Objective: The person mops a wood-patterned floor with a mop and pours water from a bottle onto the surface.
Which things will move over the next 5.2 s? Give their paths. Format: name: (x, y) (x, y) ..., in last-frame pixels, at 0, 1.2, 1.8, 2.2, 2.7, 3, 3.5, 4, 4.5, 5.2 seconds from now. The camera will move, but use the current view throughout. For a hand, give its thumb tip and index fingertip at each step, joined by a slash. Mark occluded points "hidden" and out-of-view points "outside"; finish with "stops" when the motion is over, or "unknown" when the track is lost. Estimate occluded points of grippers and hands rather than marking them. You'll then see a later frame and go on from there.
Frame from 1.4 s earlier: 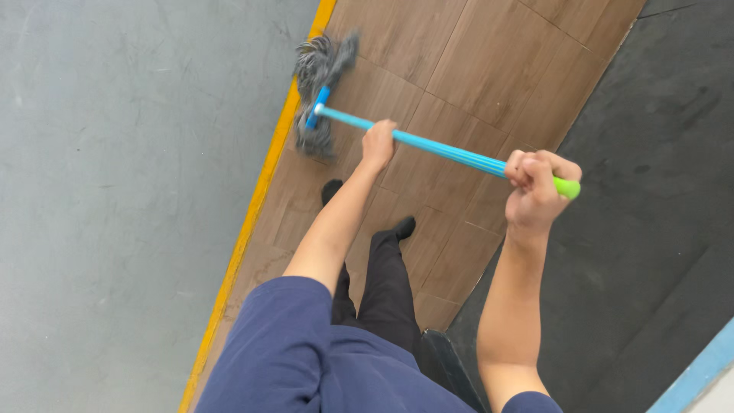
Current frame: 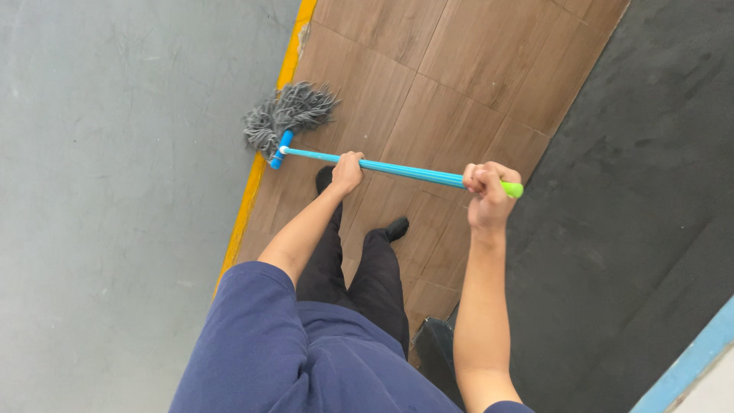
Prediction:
mop with blue handle and gray strings: (326, 157) (428, 209) (350, 198) (499, 217) (598, 215) (572, 248) (587, 265) (678, 110) (636, 133) (541, 237)
left hand: (360, 165)/(365, 163) (442, 227)/(447, 218) (351, 208)/(354, 201) (492, 225)/(499, 224) (566, 230)/(577, 224) (542, 259)/(544, 257) (534, 255)/(534, 257) (608, 139)/(621, 132) (577, 157)/(586, 150) (533, 255)/(536, 247)
right hand: (481, 170)/(491, 193) (567, 323)/(566, 335) (430, 280)/(430, 287) (625, 311)/(617, 325) (655, 329)/(642, 333) (702, 339)/(678, 347) (721, 288)/(689, 306) outside/(729, 230) (693, 217)/(673, 232) (647, 347)/(638, 363)

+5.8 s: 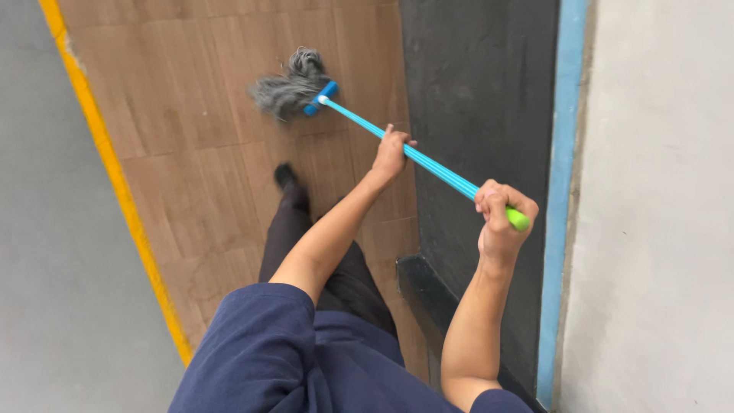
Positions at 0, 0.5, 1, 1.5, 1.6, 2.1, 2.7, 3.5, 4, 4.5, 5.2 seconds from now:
mop with blue handle and gray strings: (373, 128) (333, 158) (142, 191) (257, 176) (293, 160) (421, 85) (403, 167) (279, 271) (270, 262) (412, 259) (272, 296)
left hand: (411, 140)/(408, 142) (391, 174)/(383, 175) (222, 186)/(201, 180) (310, 172)/(301, 175) (335, 158)/(332, 160) (426, 111)/(427, 104) (400, 183)/(408, 179) (313, 276)/(316, 260) (301, 250)/(299, 247) (433, 254)/(429, 251) (312, 288)/(313, 277)
right hand: (491, 196)/(489, 219) (435, 218)/(435, 244) (242, 226)/(253, 231) (339, 230)/(358, 242) (384, 216)/(394, 230) (459, 196)/(463, 215) (415, 255)/(419, 275) (360, 375)/(370, 384) (361, 321)/(367, 329) (475, 369)/(479, 386) outside

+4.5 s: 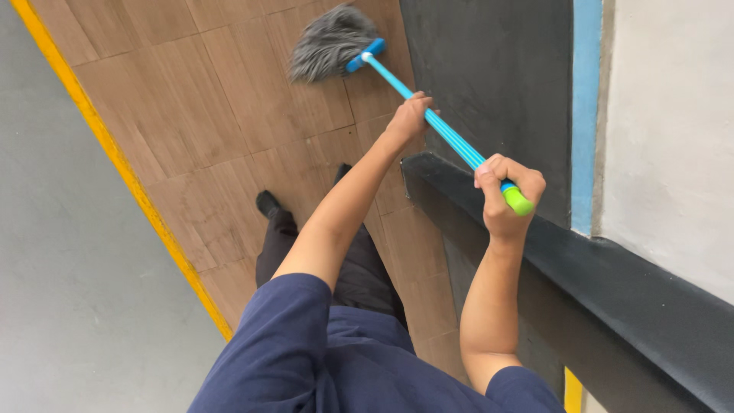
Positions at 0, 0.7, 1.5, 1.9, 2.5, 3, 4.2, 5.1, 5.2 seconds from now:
mop with blue handle and gray strings: (401, 88) (238, 154) (216, 158) (316, 196) (268, 109) outside (189, 204) (149, 228) (166, 225)
left hand: (435, 111)/(429, 109) (298, 168)/(297, 156) (290, 158)/(277, 158) (377, 183)/(365, 179) (307, 124)/(308, 117) (257, 69)/(247, 17) (260, 185)/(257, 179) (220, 210)/(216, 199) (229, 206)/(227, 197)
right hand: (485, 167)/(492, 189) (312, 254)/(325, 263) (306, 228)/(316, 238) (405, 280)/(411, 293) (314, 217)/(329, 222) (236, 80)/(239, 58) (253, 249)/(265, 252) (241, 283)/(247, 295) (255, 283)/(258, 293)

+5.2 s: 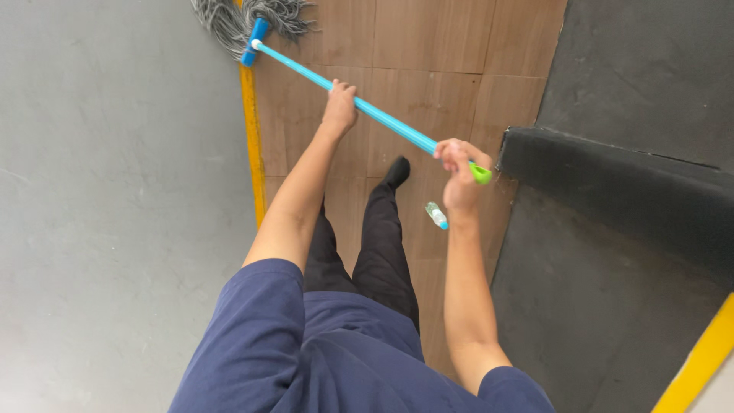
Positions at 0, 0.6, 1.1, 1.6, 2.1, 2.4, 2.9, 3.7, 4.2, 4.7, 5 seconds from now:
mop with blue handle and gray strings: (321, 81) (555, 115) (436, 114) (402, 107) (446, 144) (394, 116) (347, 71) (255, 42) outside outside outside
left hand: (351, 103)/(353, 92) (556, 151)/(563, 149) (455, 136)/(461, 129) (425, 123)/(429, 117) (477, 157)/(481, 153) (419, 131)/(421, 130) (342, 87)/(348, 93) (287, 77)/(280, 64) (293, 8)/outside outside outside
right hand: (454, 149)/(446, 163) (676, 213)/(669, 231) (625, 180)/(616, 195) (572, 162)/(560, 164) (639, 238)/(634, 253) (531, 218)/(521, 230) (390, 153)/(393, 161) (255, 128)/(266, 89) (258, 50)/(262, 18) outside outside

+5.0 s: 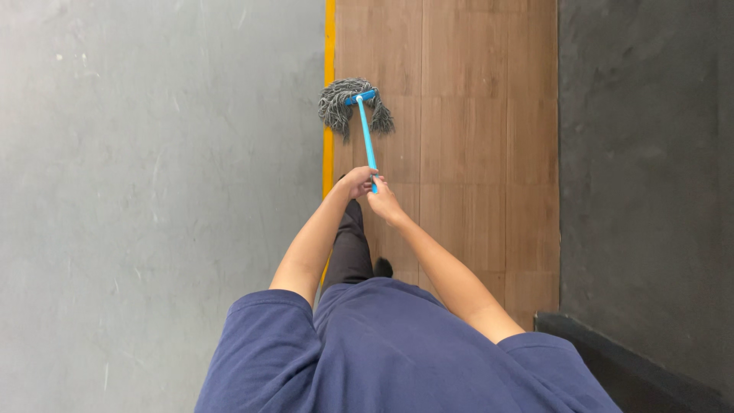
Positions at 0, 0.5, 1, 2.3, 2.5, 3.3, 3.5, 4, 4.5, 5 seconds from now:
mop with blue handle and gray strings: (368, 146) (353, 59) (352, 16) (370, 197) (368, 236) (373, 355) (392, 355) (446, 328) (528, 371) (412, 363)
left hand: (379, 167)/(381, 171) (360, 78)/(363, 85) (356, 48)/(366, 55) (378, 224)/(379, 205) (371, 255)/(373, 236) (382, 347)/(382, 340) (405, 352)/(407, 343) (458, 327)/(458, 320) (555, 375)/(549, 373) (438, 352)/(435, 352)
right hand: (371, 193)/(371, 176) (349, 95)/(348, 82) (349, 42)/(350, 33) (370, 237)/(371, 235) (360, 295)/(369, 284) outside outside outside outside outside

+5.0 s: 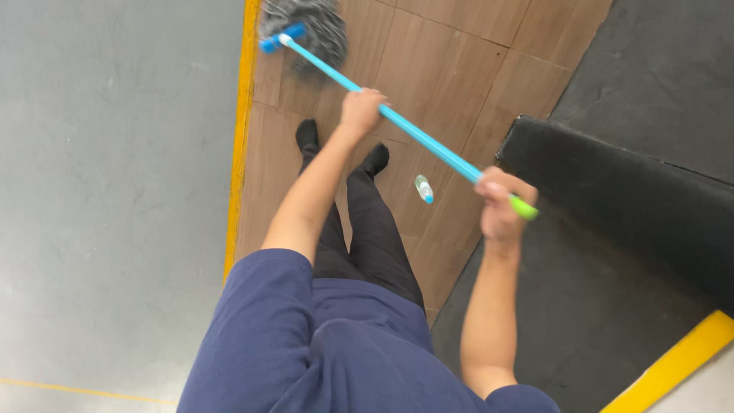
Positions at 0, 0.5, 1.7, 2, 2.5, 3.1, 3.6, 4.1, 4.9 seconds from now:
mop with blue handle and gray strings: (344, 81) (394, 115) (433, 171) (551, 188) (459, 181) (536, 196) (571, 204) (523, 175) (548, 133)
left hand: (388, 106)/(384, 107) (443, 127)/(429, 129) (454, 175)/(456, 173) (569, 204)/(559, 202) (471, 186)/(470, 177) (531, 196)/(537, 195) (543, 203)/(550, 201) (509, 169)/(496, 177) (528, 184)/(524, 184)
right hand: (491, 188)/(490, 198) (583, 249)/(573, 249) (575, 287)/(573, 294) (662, 321)/(656, 338) (618, 272)/(609, 280) (670, 339)/(656, 344) (684, 366)/(663, 363) (476, 279)/(492, 258) (505, 223)/(515, 204)

